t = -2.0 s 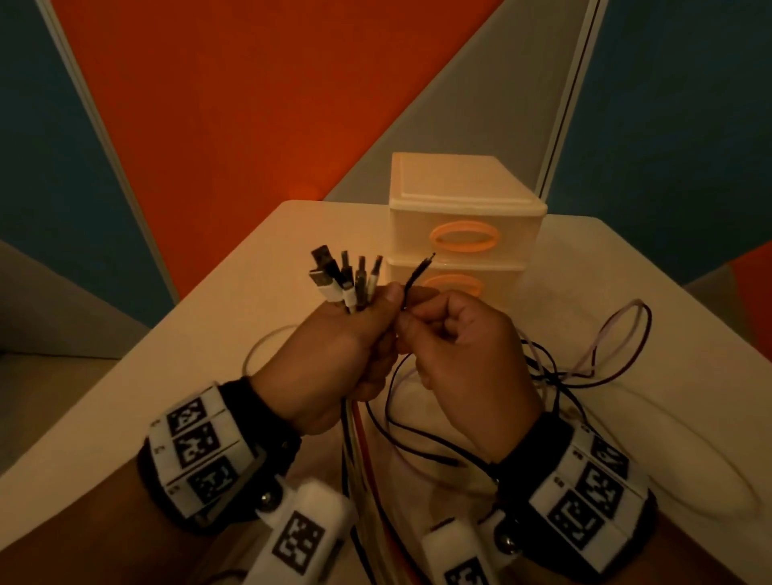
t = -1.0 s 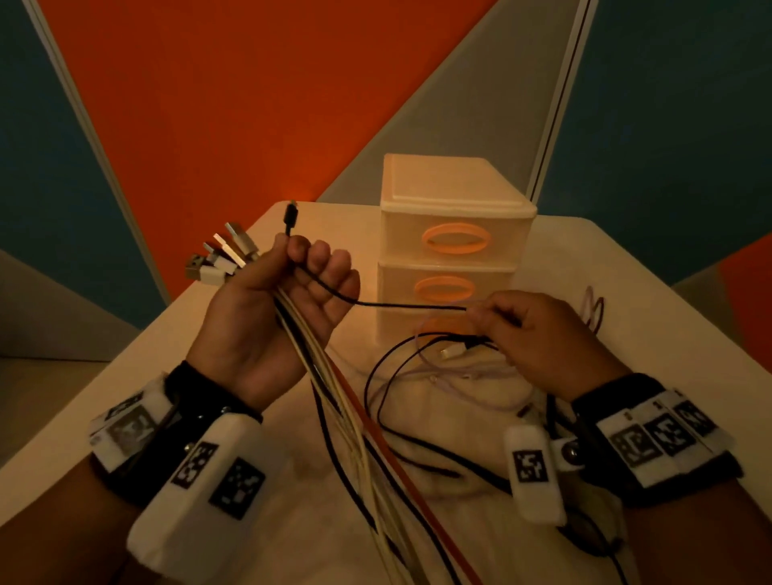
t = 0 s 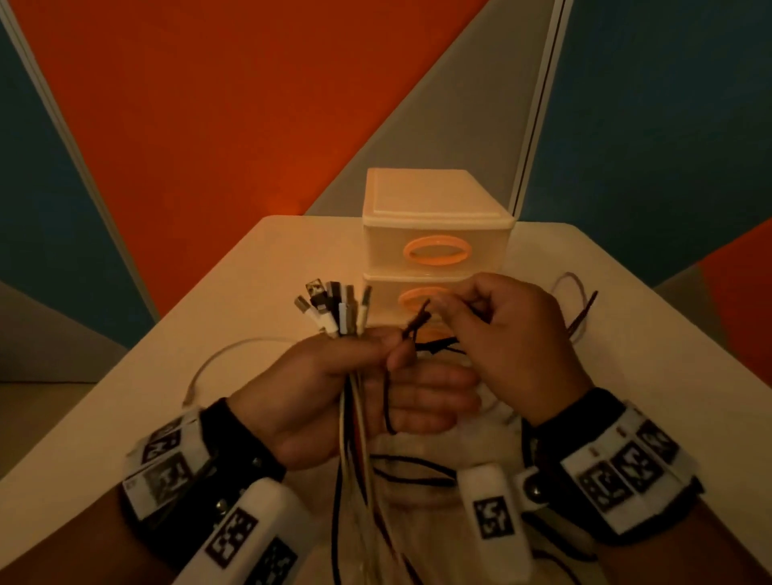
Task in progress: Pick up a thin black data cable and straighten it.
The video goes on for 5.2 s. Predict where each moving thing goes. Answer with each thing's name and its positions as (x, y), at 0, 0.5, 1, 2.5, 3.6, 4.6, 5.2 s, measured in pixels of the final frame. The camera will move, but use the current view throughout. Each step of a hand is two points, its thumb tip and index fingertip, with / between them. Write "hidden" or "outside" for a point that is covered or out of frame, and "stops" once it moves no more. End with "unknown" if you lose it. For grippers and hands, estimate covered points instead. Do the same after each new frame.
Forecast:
bundle of assorted data cables: (353, 428) (351, 413) (331, 398) (352, 411) (325, 409) (317, 410) (347, 437)
thin black data cable: (387, 398) (380, 326) (359, 348) (363, 326) (343, 323) (339, 323) (384, 382)
left hand: (408, 347)/(400, 371) (346, 286)/(349, 304) (306, 272)/(306, 284) (336, 281)/(341, 306) (298, 271)/(290, 287) (292, 269)/(281, 285) (381, 321)/(370, 355)
right hand: (435, 296)/(445, 314) (406, 348)/(425, 380) (419, 373)/(408, 392) (406, 344)/(401, 328) (441, 357)/(464, 394) (392, 386)/(403, 419) (410, 298)/(413, 308)

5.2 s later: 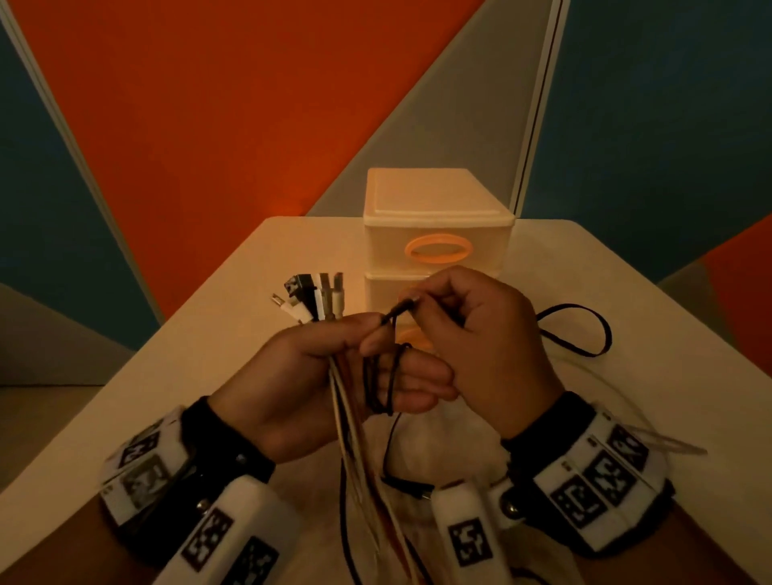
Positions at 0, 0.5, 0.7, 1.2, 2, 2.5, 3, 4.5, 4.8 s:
bundle of assorted data cables: (350, 434) (339, 409) (336, 408) (319, 405) (321, 413) (320, 412) (304, 407) (348, 413) (335, 412)
thin black data cable: (386, 380) (354, 339) (361, 325) (339, 320) (345, 327) (343, 326) (319, 325) (348, 348) (347, 326)
lilac cable: (464, 324) (464, 324) (464, 324) (464, 324) (464, 324) (464, 324) (485, 339) (494, 329) (494, 329)
left hand: (382, 320)/(372, 353) (317, 275)/(317, 297) (311, 276)/(303, 298) (285, 268)/(271, 287) (296, 276)/(282, 296) (294, 274)/(278, 292) (267, 264)/(251, 283) (325, 286)/(321, 311) (301, 281)/(292, 303)
right hand: (410, 296)/(413, 306) (374, 358)/(392, 354) (384, 363)/(416, 395) (402, 375)/(429, 401) (412, 364)/(395, 344) (406, 399)/(403, 398) (488, 338)/(481, 329) (378, 385)/(387, 409) (406, 382)/(401, 407)

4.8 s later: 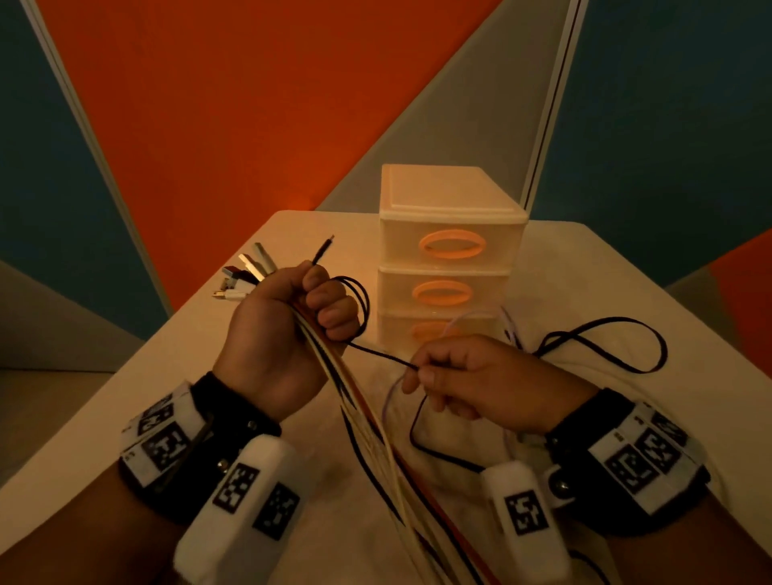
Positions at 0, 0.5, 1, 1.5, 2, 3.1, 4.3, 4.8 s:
bundle of assorted data cables: (350, 398) (330, 391) (314, 393) (358, 402) (343, 405) hidden hidden (377, 419)
thin black data cable: (363, 316) (343, 307) (343, 309) (387, 334) (389, 333) hidden hidden (456, 414)
left hand: (320, 271)/(311, 291) (292, 262)/(277, 279) (301, 253)/(281, 272) (377, 288)/(368, 311) (354, 282)/(339, 302) unknown
right hand: (418, 373)/(413, 397) (427, 359)/(442, 387) (455, 334)/(461, 369) (436, 288)/(427, 293) (399, 354)/(390, 349) unknown

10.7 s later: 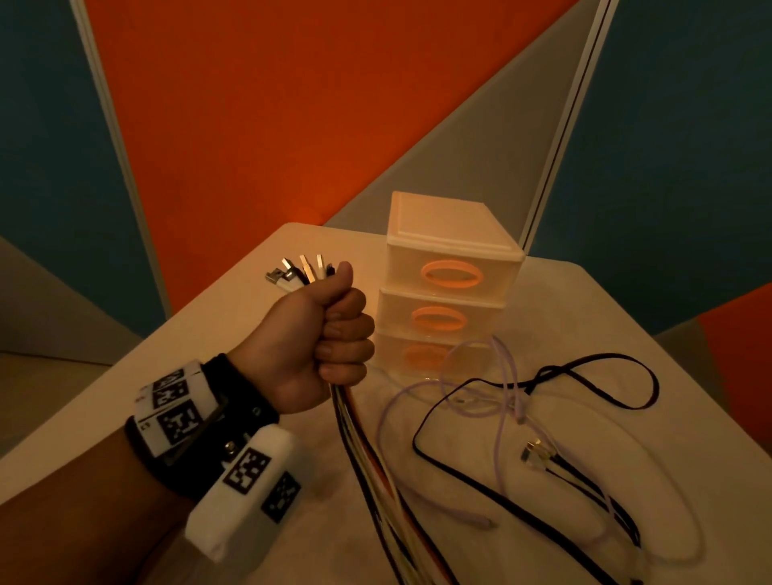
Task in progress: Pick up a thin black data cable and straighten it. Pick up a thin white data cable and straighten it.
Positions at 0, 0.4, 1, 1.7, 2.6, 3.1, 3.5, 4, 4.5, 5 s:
bundle of assorted data cables: hidden hidden hidden (341, 439) (367, 414) hidden hidden hidden hidden hidden
thin black data cable: hidden hidden hidden (330, 496) outside hidden hidden hidden hidden hidden

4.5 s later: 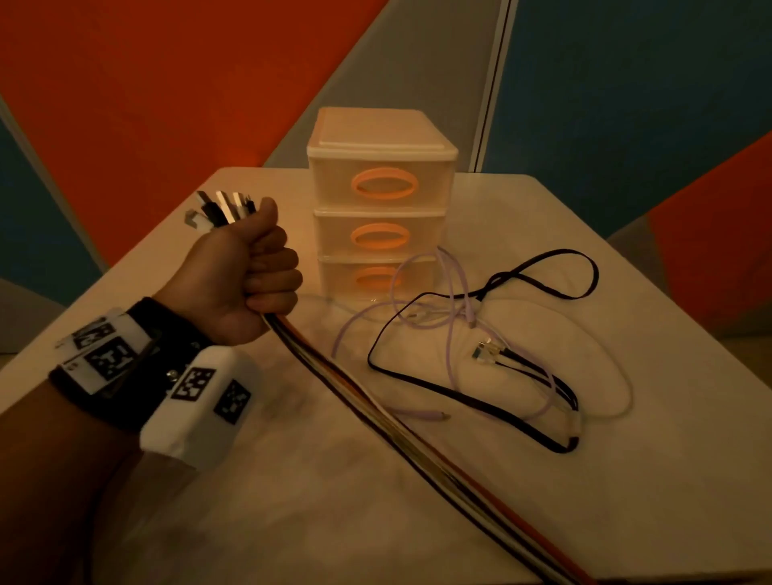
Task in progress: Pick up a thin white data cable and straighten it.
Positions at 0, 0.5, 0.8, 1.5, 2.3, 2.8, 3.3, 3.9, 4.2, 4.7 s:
thin white data cable: (577, 323) (577, 323) (577, 323) (577, 323) (577, 323) (577, 323) (577, 323) (577, 323) (407, 307) (478, 207)
flat black cable: (456, 396) (456, 396) (456, 396) (456, 396) (456, 396) (456, 396) (456, 396) (456, 396) (456, 396) (430, 394)
lilac cable: (451, 314) (451, 314) (451, 314) (451, 314) (451, 314) (451, 314) (451, 314) (451, 314) (451, 314) (436, 303)

